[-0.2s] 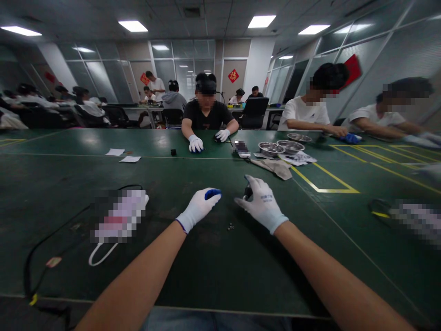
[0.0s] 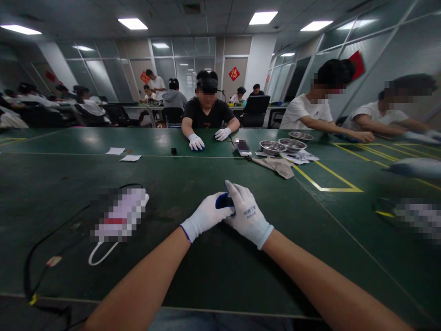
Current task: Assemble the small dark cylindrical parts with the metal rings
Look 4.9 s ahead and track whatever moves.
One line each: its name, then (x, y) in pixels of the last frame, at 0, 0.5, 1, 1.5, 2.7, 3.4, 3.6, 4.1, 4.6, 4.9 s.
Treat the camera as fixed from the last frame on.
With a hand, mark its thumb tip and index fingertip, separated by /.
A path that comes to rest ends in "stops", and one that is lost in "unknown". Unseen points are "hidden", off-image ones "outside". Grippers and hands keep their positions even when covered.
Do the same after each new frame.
dark cylindrical part with wire: (228, 200) (233, 197) (237, 198) (236, 195) (251, 194) (251, 194) (251, 195) (249, 194) (251, 192) (257, 190)
left hand: (232, 208)/(233, 194) (230, 209)/(231, 192) (235, 212)/(234, 198) (226, 202)/(232, 191) (214, 200)/(210, 187) (201, 182)/(198, 190) (197, 179)/(199, 179) (204, 185)/(204, 182) (220, 202)/(220, 198) (229, 226)/(238, 219)
right hand: (223, 212)/(224, 181) (229, 204)/(229, 183) (230, 199)/(232, 197) (236, 192)/(237, 190) (241, 187)/(244, 188) (241, 187)/(245, 189) (241, 187)/(244, 189) (239, 189)/(242, 191) (241, 188)/(247, 186) (249, 181)/(254, 181)

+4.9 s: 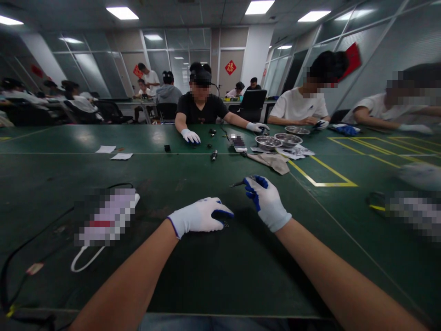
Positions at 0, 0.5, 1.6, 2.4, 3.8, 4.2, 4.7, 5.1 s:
dark cylindrical part with wire: (252, 187) (243, 193) (235, 201) stops
left hand: (223, 224)/(232, 217) (223, 226)/(227, 222) (232, 203)/(234, 203) (227, 205)/(227, 205) (230, 203)/(228, 203) (231, 201)/(228, 203) (229, 207)/(227, 207) (231, 206)/(230, 205)
right hand: (243, 178)/(248, 178) (238, 182)/(237, 180) (224, 206)/(228, 203) (224, 207)/(224, 205) (226, 207)/(224, 203) (227, 205)/(225, 200) (225, 210)/(225, 207) (228, 207)/(225, 203)

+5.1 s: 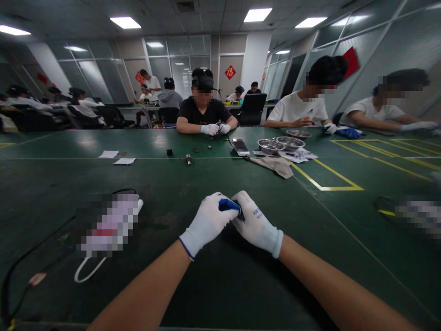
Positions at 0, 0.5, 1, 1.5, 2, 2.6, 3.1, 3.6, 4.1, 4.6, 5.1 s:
dark cylindrical part with wire: (238, 208) (243, 206) (246, 203) (246, 202) (249, 199) (244, 204) (244, 204) (244, 204) (244, 202) (243, 206) (242, 207)
left hand: (236, 211)/(234, 210) (235, 209)/(242, 212) (241, 213)/(249, 204) (226, 203)/(235, 195) (232, 233)/(236, 230) (234, 237)/(237, 229) (230, 233)/(238, 228) (234, 236)/(243, 240) (229, 226)/(233, 221) (235, 208)/(240, 203) (240, 211)/(241, 208)
right hand: (232, 213)/(230, 209) (233, 210)/(235, 206) (235, 209)/(237, 203) (235, 205)/(238, 201) (239, 203)/(241, 198) (232, 208)/(236, 206) (233, 208)/(236, 205) (234, 209)/(236, 205) (234, 207)/(237, 205) (233, 210)/(237, 208) (231, 211)/(235, 208)

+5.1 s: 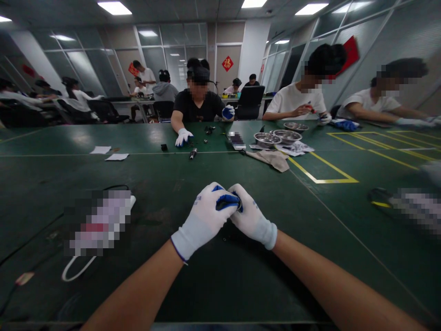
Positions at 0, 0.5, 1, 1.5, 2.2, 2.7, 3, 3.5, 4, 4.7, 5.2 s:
dark cylindrical part with wire: (236, 201) (233, 201) (232, 201) (234, 196) (245, 191) (240, 194) (240, 195) (234, 200) (236, 201) (234, 201) (231, 199)
left hand: (233, 205)/(235, 202) (233, 204)/(232, 205) (233, 205)/(233, 202) (231, 199)/(230, 195) (232, 238)/(232, 230) (229, 239)/(228, 229) (224, 223)/(227, 216) (225, 200)/(229, 195) (231, 203)/(230, 202) (232, 203)/(231, 204) (230, 201)/(229, 200)
right hand: (225, 206)/(229, 203) (227, 206)/(228, 204) (228, 204)/(225, 201) (228, 201)/(227, 196) (234, 191)/(239, 190) (231, 194)/(235, 193) (229, 196)/(233, 194) (224, 202)/(229, 202) (226, 204)/(229, 201) (226, 206)/(225, 201) (226, 205)/(224, 197)

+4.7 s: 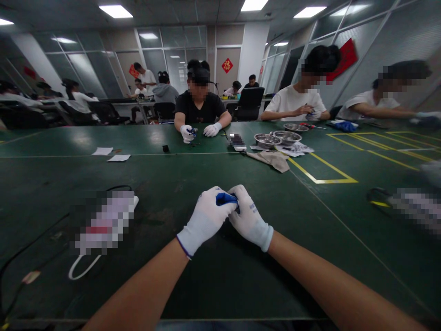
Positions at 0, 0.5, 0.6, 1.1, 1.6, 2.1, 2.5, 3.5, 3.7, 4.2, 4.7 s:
dark cylindrical part with wire: (235, 201) (232, 199) (233, 197) (241, 189) (229, 193) (224, 192) (232, 190) (232, 192) (231, 193) (231, 194) (229, 196)
left hand: (234, 204)/(232, 204) (231, 202)/(230, 200) (229, 198)/(228, 195) (232, 201)/(231, 187) (231, 201)/(233, 191) (218, 200)/(222, 187) (223, 199)/(222, 187) (203, 186)/(198, 179) (202, 185)/(196, 178) (200, 183)/(195, 177) (202, 180)/(192, 171)
right hand: (227, 206)/(226, 201) (227, 205)/(225, 197) (226, 204)/(226, 195) (235, 186)/(236, 188) (229, 195)/(223, 186) (225, 194)/(222, 185) (227, 190)/(224, 192) (226, 192)/(226, 196) (226, 193)/(225, 197) (224, 194)/(223, 199) (222, 196)/(222, 200)

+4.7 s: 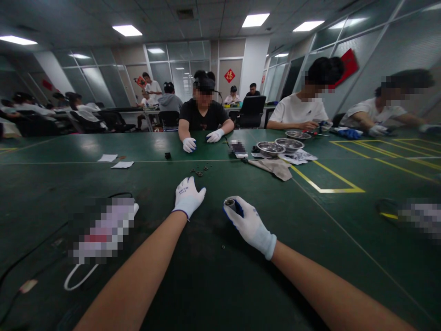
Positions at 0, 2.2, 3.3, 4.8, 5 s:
dark cylindrical part with wire: (230, 204) (226, 205) (227, 201) (242, 194) (228, 200)
bunch of small metal rings: (200, 172) (215, 166) (212, 179) (216, 229) (221, 231)
left hand: (203, 187)/(194, 177) (218, 158)/(217, 164) (223, 165)/(222, 168) (220, 208)/(227, 202) (229, 217)/(228, 198)
right hand: (223, 204)/(223, 208) (219, 206)/(220, 212) (220, 202)/(220, 208) (236, 194)/(235, 190) (225, 205)/(223, 192)

